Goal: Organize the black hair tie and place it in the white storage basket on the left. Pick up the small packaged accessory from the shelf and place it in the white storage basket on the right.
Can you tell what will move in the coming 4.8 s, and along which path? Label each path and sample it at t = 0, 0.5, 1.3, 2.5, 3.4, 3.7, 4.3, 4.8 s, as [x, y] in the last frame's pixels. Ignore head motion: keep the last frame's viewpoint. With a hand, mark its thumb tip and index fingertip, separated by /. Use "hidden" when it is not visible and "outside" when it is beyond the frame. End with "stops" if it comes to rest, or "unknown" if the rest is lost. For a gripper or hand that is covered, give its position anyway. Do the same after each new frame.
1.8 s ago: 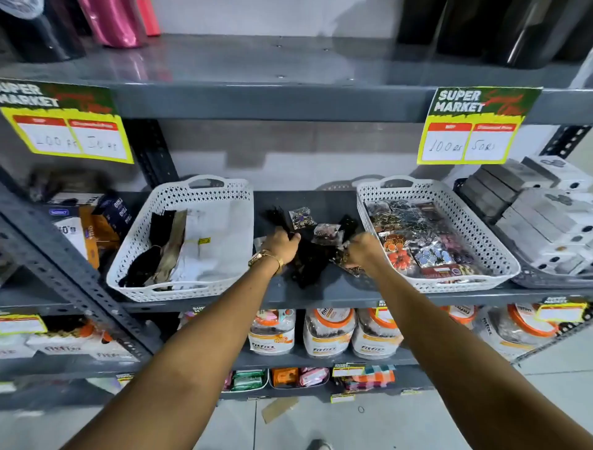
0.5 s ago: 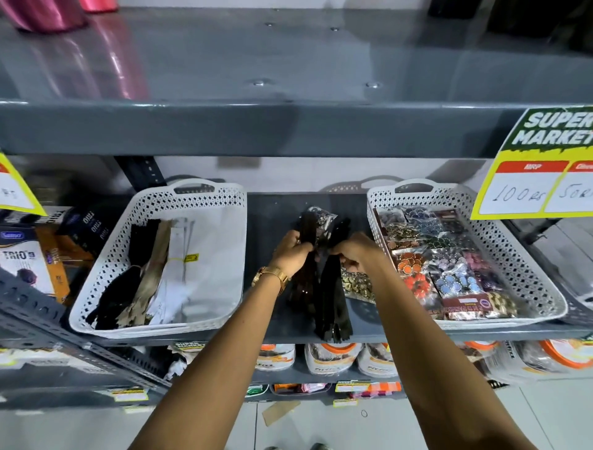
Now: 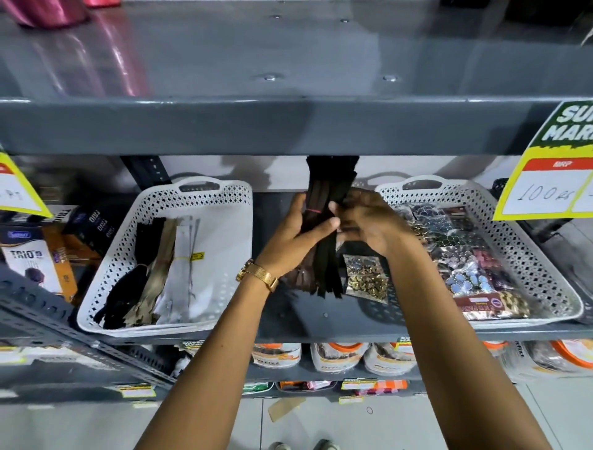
dark brown zipper bundle: [313, 227] [259, 223] [289, 259] [272, 254] stops
black zipper bundle: [334, 227] [279, 222] [303, 258] [303, 251] stops
packet of pink buttons: [333, 240] [333, 240] hidden [357, 259] [364, 253] [371, 254] [364, 250] [356, 246]
packet of dark-rimmed buttons: [322, 219] [322, 219] [327, 217] [368, 250] [424, 241] [464, 251] [467, 251] hidden
packet of blue buttons: [468, 282] [468, 282] [468, 282] [468, 282] [468, 282] [468, 282] [452, 281] [439, 279]
left hand: [333, 223]/[326, 207] [284, 210]/[270, 198] [302, 252]/[285, 239] [344, 268]/[357, 218] [373, 244]/[369, 235] [374, 265]/[365, 252] [424, 242]/[435, 236] [381, 302]/[355, 276]
right hand: [326, 207]/[325, 200] [285, 267]/[288, 231] [318, 243]/[330, 215] [378, 274]/[382, 238] [424, 244]/[423, 233] [474, 257]/[469, 249] [448, 262]/[447, 227] [447, 287]/[449, 273]

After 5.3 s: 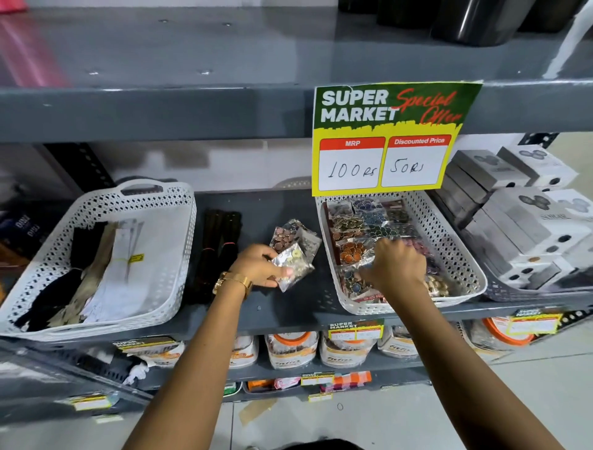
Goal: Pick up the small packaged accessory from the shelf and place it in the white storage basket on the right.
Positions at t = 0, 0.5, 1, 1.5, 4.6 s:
packet of gold buttons: [292, 264] [290, 245] [302, 234] [340, 213] [383, 249]
left hand: [291, 272]/[281, 260] [289, 253]/[278, 244] [301, 240]/[293, 229] [278, 213]/[269, 225] [336, 227]/[333, 218]
right hand: [362, 269]/[385, 256] [392, 244]/[407, 246] [384, 246]/[390, 230] [345, 206]/[347, 199] [391, 238]/[380, 226]

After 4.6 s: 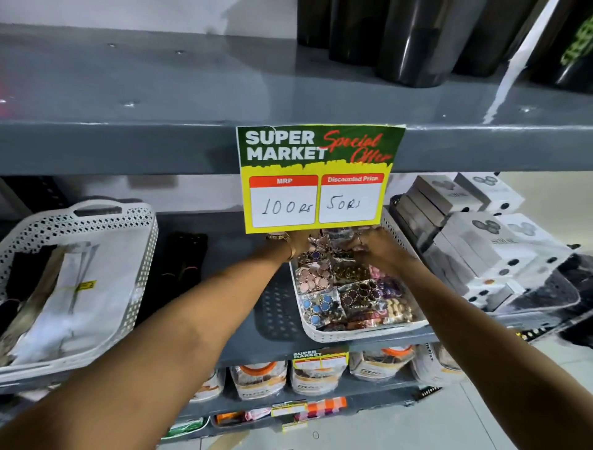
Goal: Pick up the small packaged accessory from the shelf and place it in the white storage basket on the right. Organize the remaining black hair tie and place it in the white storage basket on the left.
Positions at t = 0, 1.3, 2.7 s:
dark brown zipper bundle: [170, 269] [159, 280] [70, 297]
black zipper bundle: [193, 263] [184, 285] [94, 296]
left hand: [303, 249]/[301, 239] [174, 275]/[176, 268] [91, 292]/[106, 277]
right hand: [355, 260]/[345, 248] [182, 270]/[198, 275] [103, 287]/[113, 275]

